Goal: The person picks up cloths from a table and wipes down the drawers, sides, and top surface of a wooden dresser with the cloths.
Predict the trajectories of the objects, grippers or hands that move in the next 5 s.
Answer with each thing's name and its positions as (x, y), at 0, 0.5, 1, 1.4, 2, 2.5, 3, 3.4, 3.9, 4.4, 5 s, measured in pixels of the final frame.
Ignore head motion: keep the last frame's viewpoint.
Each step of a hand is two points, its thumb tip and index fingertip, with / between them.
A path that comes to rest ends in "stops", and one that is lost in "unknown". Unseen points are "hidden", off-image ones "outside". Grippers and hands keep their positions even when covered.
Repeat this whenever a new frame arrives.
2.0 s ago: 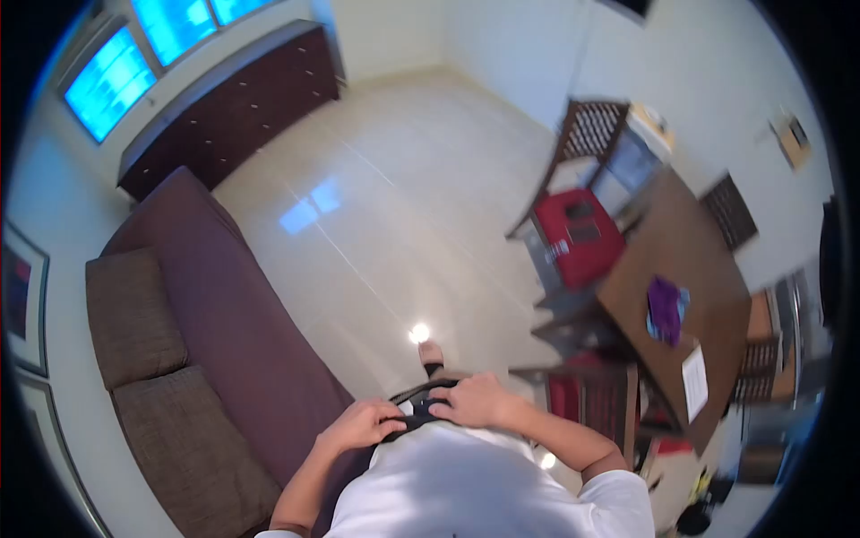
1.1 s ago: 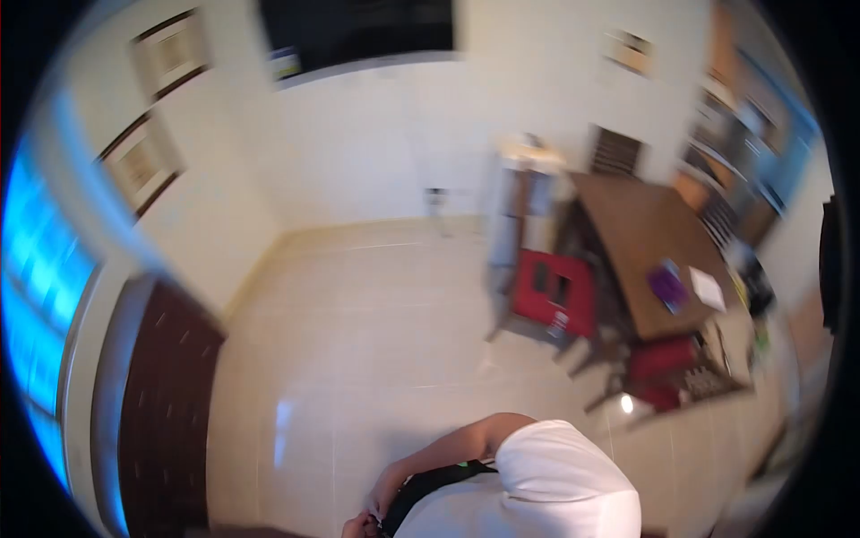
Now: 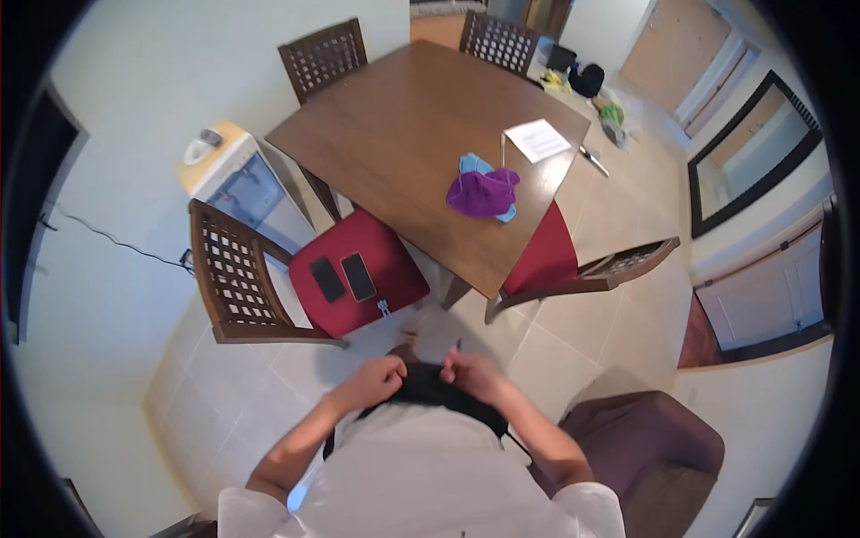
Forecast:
purple cloth: (481, 194) (481, 194) (475, 199) (440, 196) outside outside hidden outside outside outside outside
light blue cloth: (478, 171) (478, 171) (471, 172) (433, 225) outside outside hidden hidden outside outside outside
left hand: (398, 374)/(400, 370) (422, 294)/(432, 289) (378, 317)/(384, 315) (306, 504)/(309, 495) outside outside unknown
right hand: (456, 344)/(449, 362) (533, 324)/(524, 340) (466, 185)/(479, 153) (421, 223)/(404, 214) outside outside unknown

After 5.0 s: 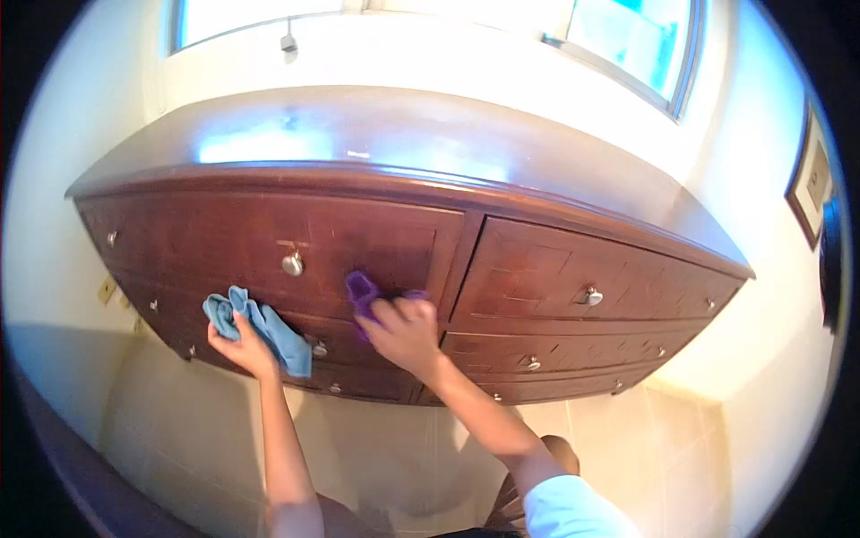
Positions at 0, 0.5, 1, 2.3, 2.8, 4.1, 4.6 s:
purple cloth: (372, 301) (499, 323) (496, 331) (409, 325) (400, 327) (263, 306) (199, 293)
light blue cloth: (265, 331) (272, 301) (273, 301) (161, 284) (214, 254) (185, 284) (138, 260)
left hand: (235, 309)/(217, 312) (300, 309)/(286, 297) (296, 311)/(284, 295) (172, 281)/(158, 275) (233, 272)/(222, 262) (195, 288)/(182, 278) (139, 250)/(132, 253)
right hand: (379, 318)/(377, 308) (501, 326)/(508, 319) (508, 316)/(522, 322) (417, 324)/(418, 309) (404, 328)/(411, 313) (263, 315)/(261, 309) (207, 305)/(200, 297)

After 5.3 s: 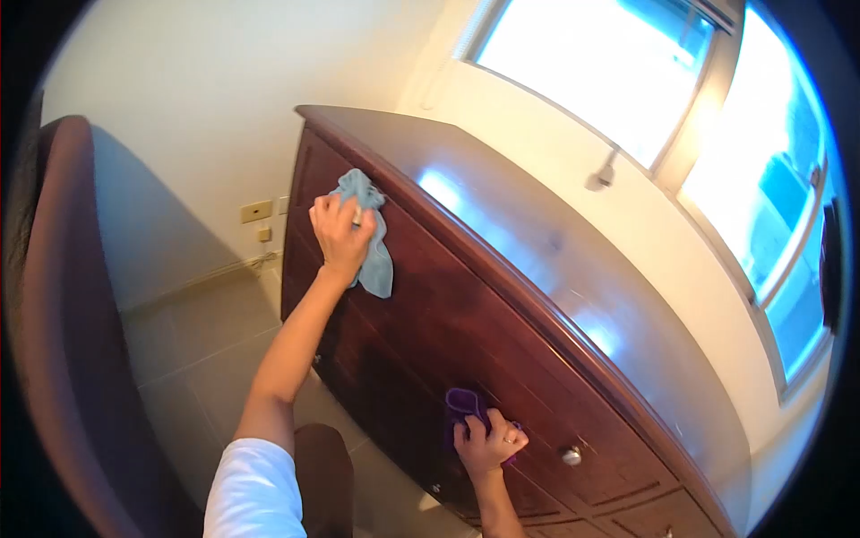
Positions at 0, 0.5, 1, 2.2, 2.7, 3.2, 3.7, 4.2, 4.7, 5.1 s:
purple cloth: (469, 414) (460, 416) (459, 417) (493, 494) (488, 502) outside outside outside outside outside
light blue cloth: (363, 229) (300, 169) (287, 240) (363, 363) (458, 462) (556, 494) (560, 500) (557, 497) (603, 519) (616, 527)
left hand: (371, 207)/(360, 203) (306, 149)/(293, 144) (293, 246)/(288, 224) (364, 369)/(362, 356) (445, 474)/(464, 466) (547, 500)/(566, 494) (552, 504)/(570, 499) (548, 502)/(568, 494) (597, 519)/(613, 515) (610, 533)/(625, 518)
right hand: (462, 420)/(469, 417) (458, 420)/(464, 421) (463, 420)/(464, 418) (511, 509)/(511, 503) (487, 505)/(501, 502) (546, 533)/outside (550, 537)/outside outside outside outside

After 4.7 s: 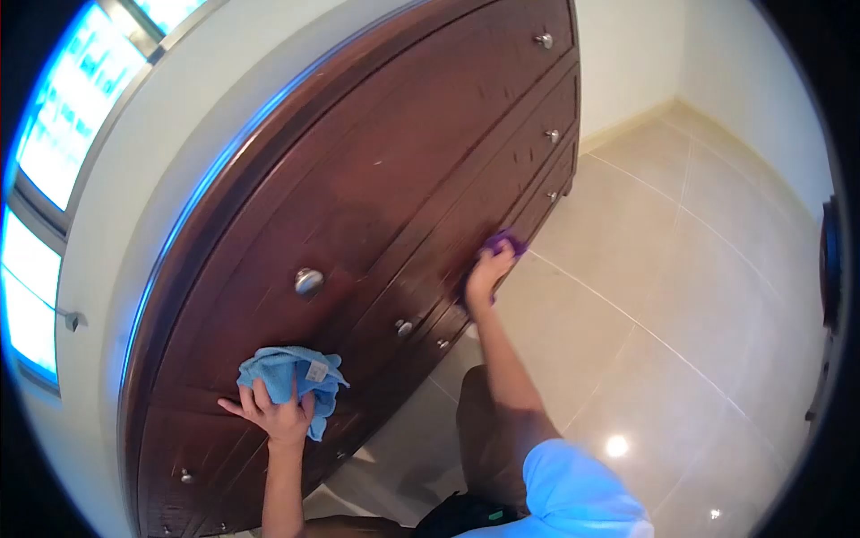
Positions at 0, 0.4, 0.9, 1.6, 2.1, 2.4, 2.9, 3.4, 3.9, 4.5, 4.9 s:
purple cloth: (496, 256) (506, 230) (494, 231) (524, 177) (534, 165) (487, 154) (511, 156) (445, 212) (553, 111) (492, 169) (367, 215)
light blue cloth: (294, 381) (303, 369) (302, 371) (307, 366) (307, 367) (308, 366) (309, 359) (310, 359) (311, 364) (313, 358) (267, 404)
left hand: (300, 383)/(290, 365) (315, 375)/(292, 349) (319, 376)/(289, 351) (326, 373)/(294, 346) (328, 372)/(298, 348) (324, 371)/(303, 349) (324, 367)/(299, 349) (323, 365)/(301, 346) (329, 371)/(305, 351) (324, 368)/(309, 349) (265, 404)/(254, 404)
right hand: (485, 248)/(501, 238) (502, 219)/(515, 208) (493, 216)/(508, 196) (527, 159)/(535, 143) (562, 124)/(566, 114) (495, 129)/(511, 114) (527, 90)/(554, 103) (455, 162)/(497, 158) (552, 52)/(586, 70) (483, 149)/(518, 155) (379, 158)/(388, 148)

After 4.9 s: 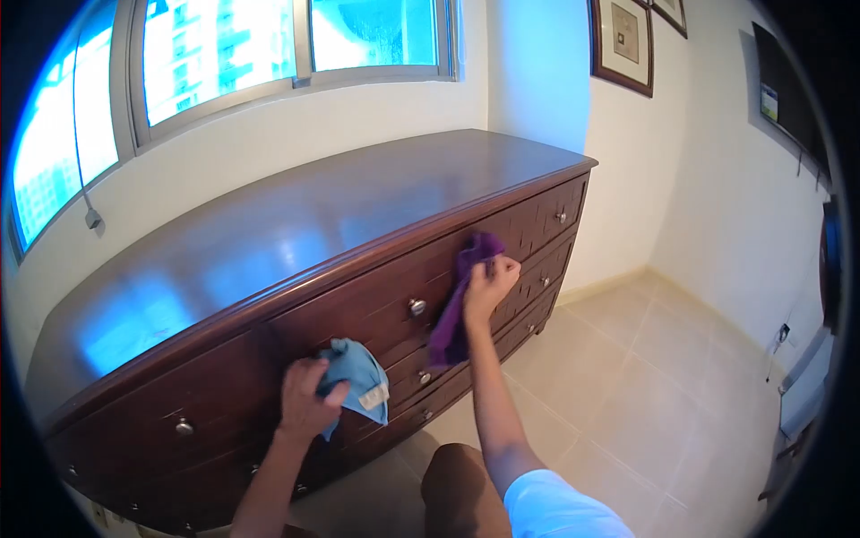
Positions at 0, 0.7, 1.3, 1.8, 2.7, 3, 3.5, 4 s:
purple cloth: (464, 288) (497, 292) (575, 215) (587, 198) (697, 244) (577, 263) (549, 221) (554, 227)
light blue cloth: (351, 382) (218, 378) hidden hidden hidden (477, 344) (445, 285) (441, 291)
left hand: (343, 384)/(345, 377) (214, 379)/(194, 359) (360, 390)/(321, 385) (466, 402)/(434, 401) (461, 434)/(426, 423) (464, 327)/(440, 298) (453, 290)/(457, 280) (440, 294)/(448, 276)
right hand: (482, 262)/(488, 259) (521, 267)/(513, 254) (568, 199)/(571, 191) (580, 183)/(586, 173) (693, 280)/(687, 264) (580, 219)/(581, 211) (545, 234)/(545, 216) (543, 239)/(547, 225)

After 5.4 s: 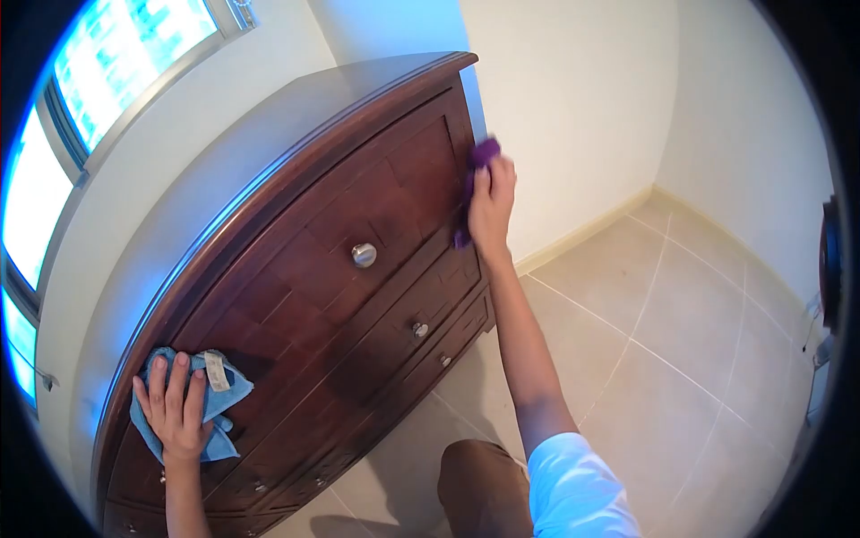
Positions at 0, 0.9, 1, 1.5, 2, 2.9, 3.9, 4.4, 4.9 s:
purple cloth: (476, 182) (438, 120) (469, 114) (469, 300) (494, 294) (410, 363) (441, 369) hidden hidden
light blue cloth: (195, 401) (195, 400) (192, 400) (196, 397) (199, 398) (196, 398) (182, 406) (168, 446) (179, 440)
left hand: (189, 390)/(192, 367) (194, 390)/(189, 366) (194, 388)/(191, 366) (199, 378)/(191, 362) (195, 378)/(190, 361) (180, 380)/(192, 361) (197, 388)/(195, 371) (177, 412)/(174, 387) (179, 412)/(183, 388)
right hand: (480, 169)/(484, 156) (390, 128)/(397, 105) (436, 94)/(449, 72) (462, 295)/(471, 282) (482, 292)/(483, 283) (420, 375)/(413, 367) (440, 372)/(437, 371) (281, 481)/(277, 474) (299, 490)/(303, 488)

